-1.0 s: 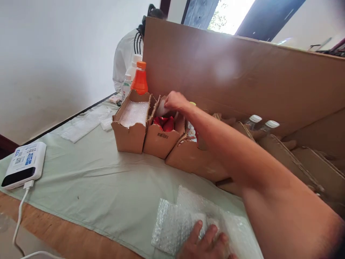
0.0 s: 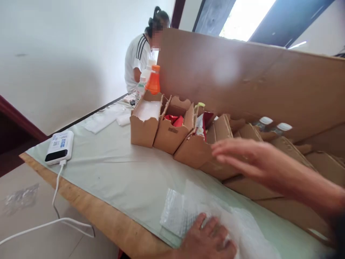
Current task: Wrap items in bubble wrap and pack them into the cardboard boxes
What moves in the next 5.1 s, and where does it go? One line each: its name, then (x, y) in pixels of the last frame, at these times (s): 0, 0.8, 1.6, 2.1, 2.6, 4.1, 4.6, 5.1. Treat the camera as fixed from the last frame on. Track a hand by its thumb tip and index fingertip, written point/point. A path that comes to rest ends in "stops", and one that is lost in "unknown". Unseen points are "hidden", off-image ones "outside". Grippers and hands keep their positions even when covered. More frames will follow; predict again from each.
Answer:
stack of bubble wrap sheets: (208, 219) (208, 219) (208, 219) (206, 226) (212, 229) (233, 258) (198, 206) (82, 142)
bubble wrap sheet: (148, 109) (152, 89) (213, 228) (214, 230) (220, 234) outside (190, 218) hidden
right hand: (217, 158)/(213, 162) (164, 94)/(166, 98) (225, 258)/(220, 239) (225, 257)/(217, 237) (225, 258)/(218, 236) outside/(250, 212) (218, 212)/(217, 178) (100, 131)/(85, 105)

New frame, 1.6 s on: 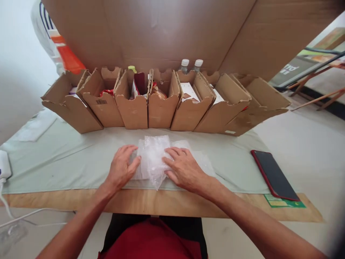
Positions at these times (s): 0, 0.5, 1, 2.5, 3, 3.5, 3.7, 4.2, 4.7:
stack of bubble wrap sheets: (167, 160) (163, 162) (164, 161) (175, 169) (144, 150) (6, 150) (18, 133) (53, 122) (43, 121)
bubble wrap sheet: (156, 158) (157, 159) (160, 159) (169, 172) (130, 159) hidden hidden hidden hidden
left hand: (137, 156)/(139, 150) (141, 150)/(139, 151) (158, 139)/(155, 149) (161, 167)/(163, 162) (126, 150)/(127, 143) outside (5, 135)/(1, 133) (38, 122)/(33, 123) (57, 126)/(49, 119)
right hand: (167, 171)/(165, 162) (167, 170)/(162, 162) (167, 171)/(163, 162) (183, 167)/(183, 136) (149, 144)/(149, 123) (14, 129)/outside (15, 115)/outside (15, 109)/(11, 105) (69, 143)/(67, 140)

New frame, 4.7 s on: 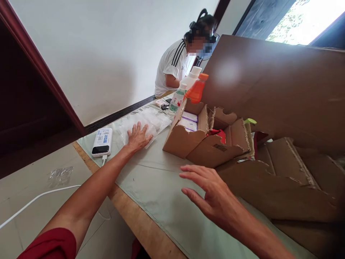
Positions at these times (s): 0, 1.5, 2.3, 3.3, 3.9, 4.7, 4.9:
left hand: (151, 136)/(147, 126) outside outside outside outside outside outside

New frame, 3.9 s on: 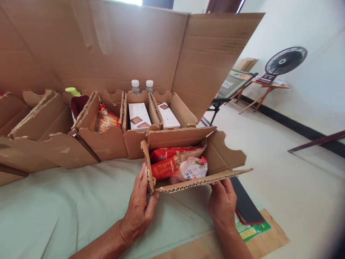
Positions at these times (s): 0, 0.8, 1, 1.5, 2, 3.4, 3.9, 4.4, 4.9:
cardboard box with red and pink snack packets: (189, 162) (194, 166) (188, 151) (184, 150) (136, 180) stops
left hand: (153, 190)/(149, 168) (152, 190)/(152, 172) (149, 187)/(153, 171) (148, 185)/(152, 170) (156, 205)/(149, 179) outside outside unknown
right hand: (214, 177)/(211, 175) (221, 183)/(212, 179) (226, 179)/(214, 173) (222, 175)/(217, 170) (202, 179)/(212, 169) (100, 210)/(108, 199) unknown

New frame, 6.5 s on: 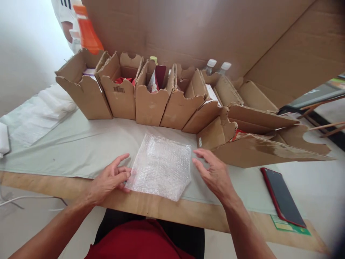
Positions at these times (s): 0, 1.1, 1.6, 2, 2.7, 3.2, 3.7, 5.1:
bubble wrap sheet: (161, 167) (168, 171) (168, 171) (168, 171) (171, 171) (173, 165) (172, 163) (174, 172)
left hand: (135, 172)/(130, 155) (129, 170)/(129, 157) (156, 171)/(159, 156) (150, 188)/(156, 163) (142, 173)/(143, 175) (146, 157)/(141, 163) (145, 154)/(144, 147) (149, 151)/(151, 147)
right hand: (195, 158)/(192, 153) (182, 195)/(180, 183) (176, 172)/(176, 159) (182, 218)/(181, 193) (191, 197)/(193, 179) (191, 170)/(193, 160) (190, 166)/(194, 158) (186, 180)/(186, 169)

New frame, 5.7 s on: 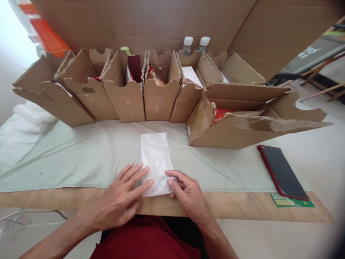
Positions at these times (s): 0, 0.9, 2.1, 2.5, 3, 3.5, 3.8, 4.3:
bubble wrap sheet: (156, 163) (149, 160) (148, 161) (145, 156) (148, 169) (183, 187) outside (239, 114)
cardboard box with red and pink snack packets: (248, 119) (248, 119) (248, 119) (248, 119) (248, 119) (248, 119) (248, 119) (255, 124)
left hand: (131, 193)/(152, 182) (137, 166)/(142, 166) (137, 172)/(144, 165) (136, 158)/(135, 149) (146, 171)/(149, 163) (174, 183)/(177, 168) (213, 132)/(228, 107) (225, 132)/(237, 133)
right hand: (168, 179)/(163, 174) (157, 168)/(157, 159) (155, 172)/(149, 166) (155, 165)/(149, 158) (155, 180)/(151, 169) (194, 189)/(186, 175) outside (244, 106)/(235, 104)

